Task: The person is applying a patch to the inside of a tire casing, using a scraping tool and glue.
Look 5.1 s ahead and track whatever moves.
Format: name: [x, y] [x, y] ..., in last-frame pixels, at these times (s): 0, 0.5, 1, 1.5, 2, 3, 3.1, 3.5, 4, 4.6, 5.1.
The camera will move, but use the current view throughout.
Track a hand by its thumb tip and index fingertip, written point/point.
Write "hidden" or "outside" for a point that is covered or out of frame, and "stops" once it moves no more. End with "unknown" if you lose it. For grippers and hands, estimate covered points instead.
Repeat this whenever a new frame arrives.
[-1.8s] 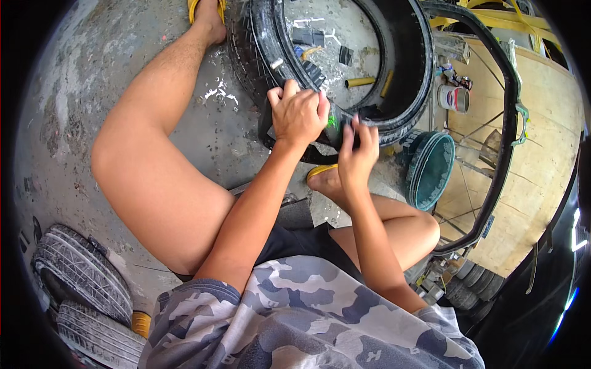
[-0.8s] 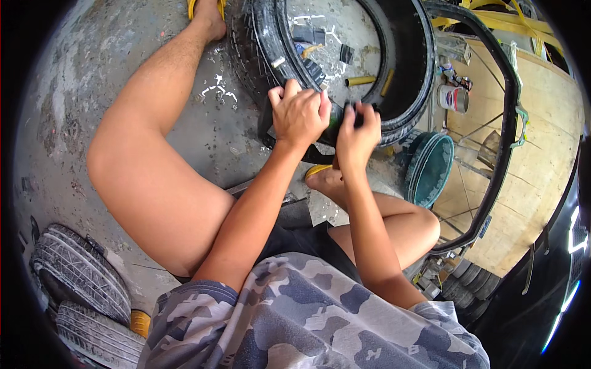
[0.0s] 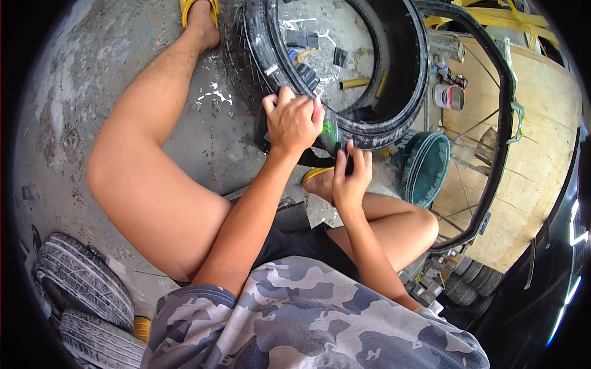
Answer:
black plastic cover with green patches: [322, 141] [314, 138] [317, 137] [320, 137] [310, 144] [306, 144] [316, 141] [318, 141] [307, 142] [313, 142] [317, 141]
black sandpaper sheet: [348, 160] [343, 154] [336, 156] [341, 144] [338, 114] [335, 101] [341, 141] [342, 143] [335, 114] [342, 116] [339, 155]
right hand: [342, 150]/[350, 139] [334, 149]/[342, 139] [332, 145]/[342, 133] [338, 136]/[346, 124] [334, 108]/[342, 101] [333, 97]/[339, 90] [336, 132]/[343, 125] [338, 136]/[344, 126] [333, 110]/[339, 102] [339, 110]/[344, 104] [338, 148]/[345, 136]

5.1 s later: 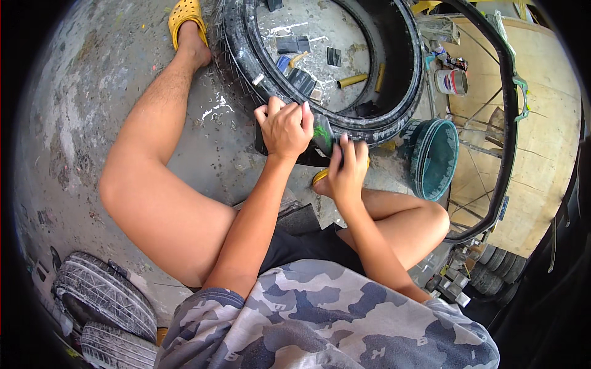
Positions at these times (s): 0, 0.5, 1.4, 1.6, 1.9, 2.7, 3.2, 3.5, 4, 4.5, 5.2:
black plastic cover with green patches: [315, 144] [312, 143] [305, 143] [307, 145] [300, 144] [302, 141] [304, 143] [307, 144] [313, 145] stops
black sandpaper sheet: [339, 155] [336, 126] [427, 150] [440, 154] [355, 129] [320, 189] [341, 145] [339, 147] [341, 155] [362, 154] [350, 156]
wooden sanding block: hidden hidden hidden [438, 171] [375, 146] hidden hidden hidden hidden [353, 180] [351, 164]
left hand: [306, 106]/[300, 118] [306, 105]/[299, 118] [313, 144]/[292, 115] [318, 129]/[303, 114] [315, 108]/[299, 110] [309, 98]/[295, 108] [311, 99]/[296, 110] [314, 103]/[299, 114] [318, 105]/[304, 115] [311, 99]/[300, 110] [309, 100]/[299, 114]
right hand: [337, 148]/[342, 135] [331, 119]/[337, 109] [412, 148]/[408, 141] [440, 154]/[432, 140] [354, 145]/[343, 117] [319, 197]/[329, 157] [335, 144]/[344, 131] [336, 144]/[341, 130] [337, 150]/[344, 136] [360, 146]/[366, 136] [341, 159]/[344, 147]

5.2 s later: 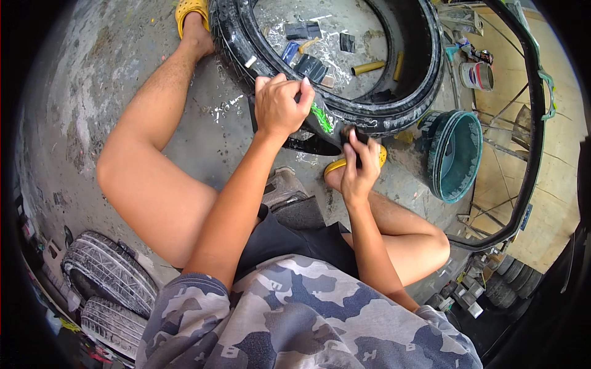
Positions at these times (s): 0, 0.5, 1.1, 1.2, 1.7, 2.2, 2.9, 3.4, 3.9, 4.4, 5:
black sandpaper sheet: [356, 144] [358, 131] [354, 121] [356, 134] [357, 135] [353, 148] [354, 137] [353, 123] [353, 145] [336, 94] [344, 139]
left hand: [309, 81]/[300, 96] [307, 78]/[298, 93] [307, 79]/[298, 95] [308, 81]/[299, 96] [309, 79]/[300, 94] [309, 82]/[301, 96] [312, 81]/[303, 95] [308, 83]/[299, 97] [314, 84]/[305, 98] [312, 82]/[302, 97] [321, 85]/[310, 100]
right hand: [348, 146]/[350, 134] [347, 134]/[350, 123] [346, 124]/[347, 114] [346, 139]/[347, 129] [347, 135]/[348, 123] [341, 148]/[343, 135] [348, 132]/[353, 121] [344, 124]/[351, 113] [345, 134]/[350, 123] [330, 100]/[336, 86] [339, 131]/[344, 116]

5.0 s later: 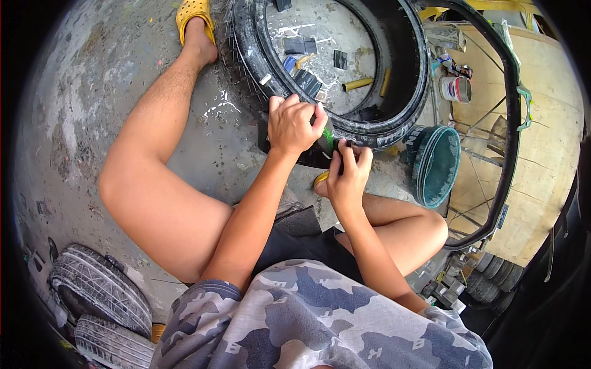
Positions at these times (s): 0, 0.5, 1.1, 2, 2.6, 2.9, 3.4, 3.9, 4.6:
black plastic cover with green patches: [319, 148] [312, 148] [320, 145] [305, 138] [300, 150] stops
black sandpaper sheet: [341, 156] [336, 119] [342, 150] [364, 167] [338, 138] [331, 131] [324, 111] [323, 117] [323, 121]
wooden sanding block: hidden hidden hidden [358, 192] [340, 165] [339, 159] [369, 129] [332, 137] [329, 143]
left hand: [321, 106]/[310, 119] [317, 103]/[307, 116] [320, 106]/[309, 119] [311, 101]/[299, 108] [328, 123]/[325, 108] [328, 127]/[323, 112] [315, 105]/[307, 99] [311, 94]/[301, 90] [314, 95]/[304, 90]
right hand: [336, 148]/[341, 135] [334, 124]/[338, 112] [338, 143]/[343, 131] [357, 167]/[370, 140] [354, 124]/[343, 115] [357, 112]/[331, 108] [370, 111]/[370, 92] [344, 98]/[329, 83] [336, 101]/[324, 91]

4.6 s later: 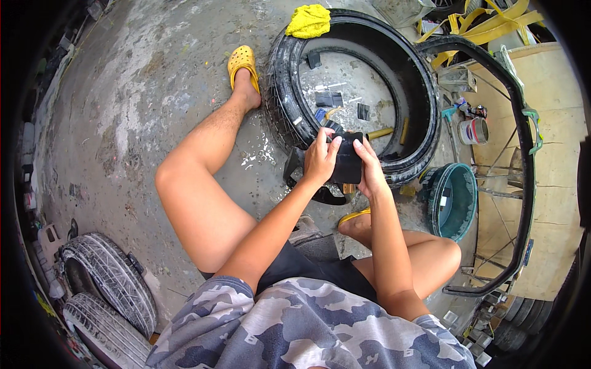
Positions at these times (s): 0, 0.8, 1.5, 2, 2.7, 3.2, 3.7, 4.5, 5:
black sandpaper sheet: [346, 159] [347, 161] [358, 164] [439, 204] [434, 178] hidden hidden [360, 136] [446, 207]
wooden sanding block: [350, 177] [345, 181] [358, 184] [391, 173] [430, 161] [421, 152] [404, 154] [371, 158] [426, 179]
left hand: [339, 137]/[332, 133] [338, 138]/[339, 134] [338, 146]/[327, 138] [340, 149]/[337, 149] [333, 151]/[329, 150] [336, 154]/[335, 153] stops
right hand: [356, 141]/[347, 134] [352, 147]/[349, 137] [365, 149]/[368, 136] [439, 188]/[436, 189] [431, 169]/[428, 161] [417, 162]/[421, 157] [429, 197]/[428, 198] [362, 154]/[365, 149] [442, 197]/[445, 198]

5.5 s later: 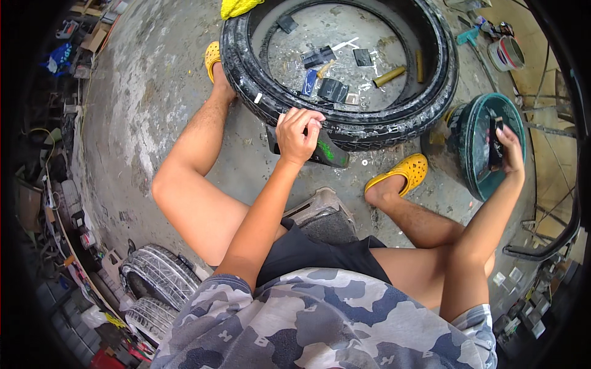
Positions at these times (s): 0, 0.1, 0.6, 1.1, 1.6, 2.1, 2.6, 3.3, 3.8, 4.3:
black sandpaper sheet: [496, 148] [490, 144] [350, 143] [346, 134] [338, 124] [355, 153] [350, 119] [349, 130] [347, 130] [346, 112]
wooden sanding block: [498, 134] [486, 125] [355, 142] [352, 132] [344, 119] [357, 146] [355, 114] [353, 123] [352, 126] [351, 107]
left hand: [315, 121]/[319, 122] [319, 122]/[320, 124] [328, 133]/[319, 124] [320, 104]/[312, 110] [317, 103]/[315, 116] stops
right hand: [492, 129]/[487, 124] [482, 129]/[476, 118] [351, 150]/[360, 142] [342, 136]/[354, 125] [344, 136]/[347, 110] [351, 148]/[353, 124] [350, 129]/[356, 110] [350, 138]/[353, 117] [348, 134]/[352, 115] [346, 123]/[352, 108]

